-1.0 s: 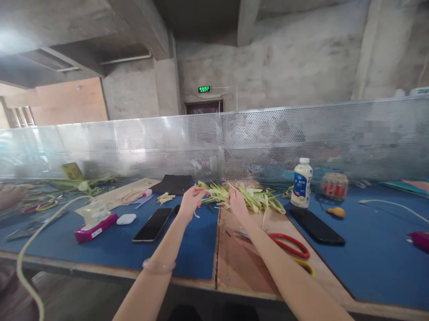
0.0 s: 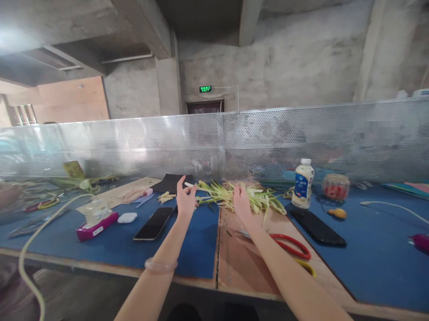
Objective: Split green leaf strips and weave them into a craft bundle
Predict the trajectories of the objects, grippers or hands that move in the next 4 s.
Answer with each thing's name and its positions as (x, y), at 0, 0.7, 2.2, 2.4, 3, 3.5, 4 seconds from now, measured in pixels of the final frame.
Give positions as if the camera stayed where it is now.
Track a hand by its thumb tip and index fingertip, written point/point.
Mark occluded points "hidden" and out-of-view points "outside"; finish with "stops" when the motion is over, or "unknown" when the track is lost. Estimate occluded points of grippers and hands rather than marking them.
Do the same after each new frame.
partly woven green leaf strip: (213, 199) (212, 199) (211, 198) (211, 199) (213, 199) (212, 205) (211, 208)
left hand: (197, 186)/(186, 177) (193, 184)/(193, 191) (205, 189)/(208, 191) (207, 189)/(209, 191) (210, 191)/(214, 193) (204, 199)/(208, 200) (204, 203)/(208, 205)
right hand: (237, 186)/(235, 193) (235, 185)/(233, 194) (219, 194)/(214, 192) (220, 193)/(214, 193) (220, 202)/(212, 198) (219, 206)/(215, 207) (220, 207)/(218, 206)

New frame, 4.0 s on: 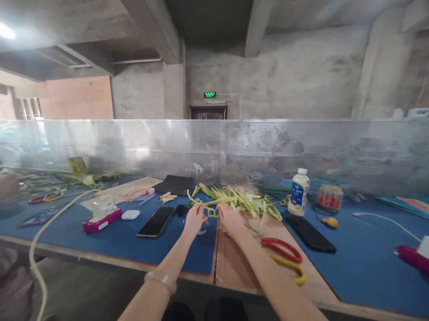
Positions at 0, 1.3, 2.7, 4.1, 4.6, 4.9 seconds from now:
left hand: (205, 203)/(208, 206) (200, 204)/(203, 206) (203, 203)/(206, 209) (207, 205)/(207, 209) (209, 205)/(208, 211) (214, 213)/(210, 210)
right hand: (219, 209)/(217, 207) (227, 207)/(225, 207) (220, 206)/(217, 209) (216, 210)/(213, 214) (212, 217)/(211, 213) (211, 217)/(212, 213)

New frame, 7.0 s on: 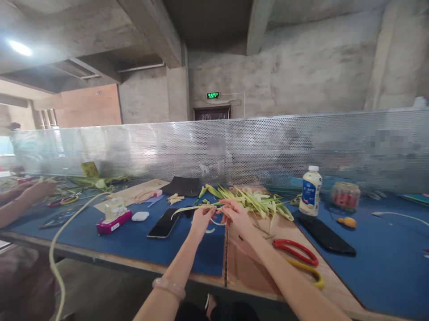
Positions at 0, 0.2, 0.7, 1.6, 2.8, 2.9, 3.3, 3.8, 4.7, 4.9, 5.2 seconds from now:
partly woven green leaf strip: (217, 207) (218, 207) (219, 211) (220, 211) (218, 211) (219, 212) (220, 213) (221, 214) (208, 209) (206, 208) (215, 208)
left hand: (217, 207)/(217, 209) (217, 208)/(219, 210) (216, 207)/(222, 212) (217, 206)/(222, 214) (214, 205)/(218, 212) (217, 208)/(221, 214) (221, 211)/(225, 217) (224, 213)/(228, 219) (227, 215)/(227, 211) (223, 211)/(225, 215) (216, 206)/(221, 209)
right hand: (224, 209)/(220, 203) (225, 209)/(220, 205) (228, 202)/(228, 206) (229, 202)/(230, 207) (226, 205)/(224, 214) (225, 205)/(224, 215) (222, 209)/(222, 216) (224, 206)/(221, 208) (202, 209)/(204, 211) (204, 203)/(204, 200) (221, 221)/(227, 230)

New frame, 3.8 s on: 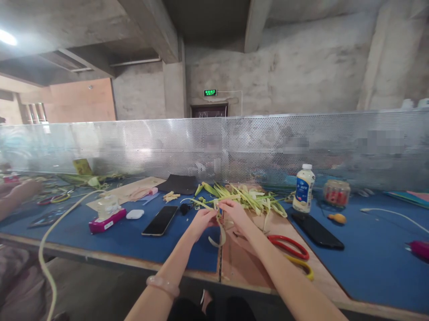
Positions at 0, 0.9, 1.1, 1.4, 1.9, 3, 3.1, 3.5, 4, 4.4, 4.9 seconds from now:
partly woven green leaf strip: (217, 211) (203, 206) (201, 205) (211, 205) (213, 207) stops
left hand: (219, 211)/(223, 216) (223, 212)/(223, 208) (218, 208)/(220, 212) (211, 203)/(216, 206) (219, 212)/(221, 208) (215, 208)/(217, 204) (214, 208)/(216, 203) (211, 206)/(213, 203) (213, 203)/(219, 206) (216, 207)/(220, 205) (216, 208)/(219, 204)
right hand: (219, 203)/(217, 206) (197, 206)/(199, 209) (199, 200)/(199, 198) (216, 218)/(222, 226) (214, 223)/(219, 233) (215, 221)/(220, 230) (216, 222)/(220, 230) (214, 231)/(223, 238) (223, 214)/(222, 213) (213, 218)/(215, 228) (213, 220)/(211, 231)

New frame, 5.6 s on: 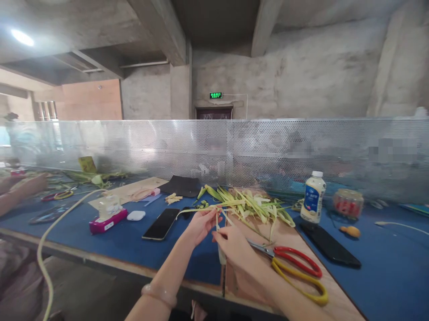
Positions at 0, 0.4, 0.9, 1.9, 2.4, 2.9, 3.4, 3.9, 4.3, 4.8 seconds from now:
left hand: (217, 210)/(220, 208) (217, 209)/(221, 211) (216, 208)/(221, 215) (215, 209)/(216, 218) (214, 208)/(216, 217) (212, 206)/(214, 216) (218, 209)/(216, 219) stops
right hand: (215, 232)/(213, 244) (217, 235)/(217, 248) (221, 228)/(219, 233) (223, 232)/(226, 242) (221, 236)/(222, 248) (217, 232)/(222, 238) (225, 222)/(222, 223) stops

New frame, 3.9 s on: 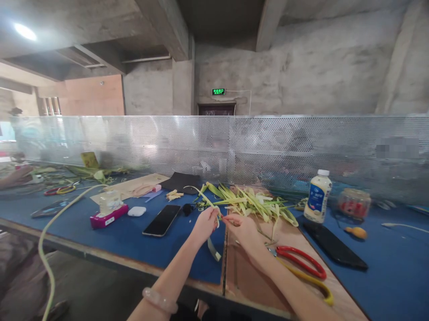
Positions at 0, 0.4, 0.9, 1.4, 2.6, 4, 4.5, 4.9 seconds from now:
partly woven green leaf strip: (219, 215) (219, 216) (220, 214) (223, 214) (226, 216) stops
left hand: (219, 207)/(220, 217) (220, 209)/(220, 218) (222, 210)/(219, 217) (225, 214)/(223, 215) (228, 215)/(229, 222) (229, 216)/(230, 225) (229, 219)/(231, 226) (226, 214)/(229, 222)

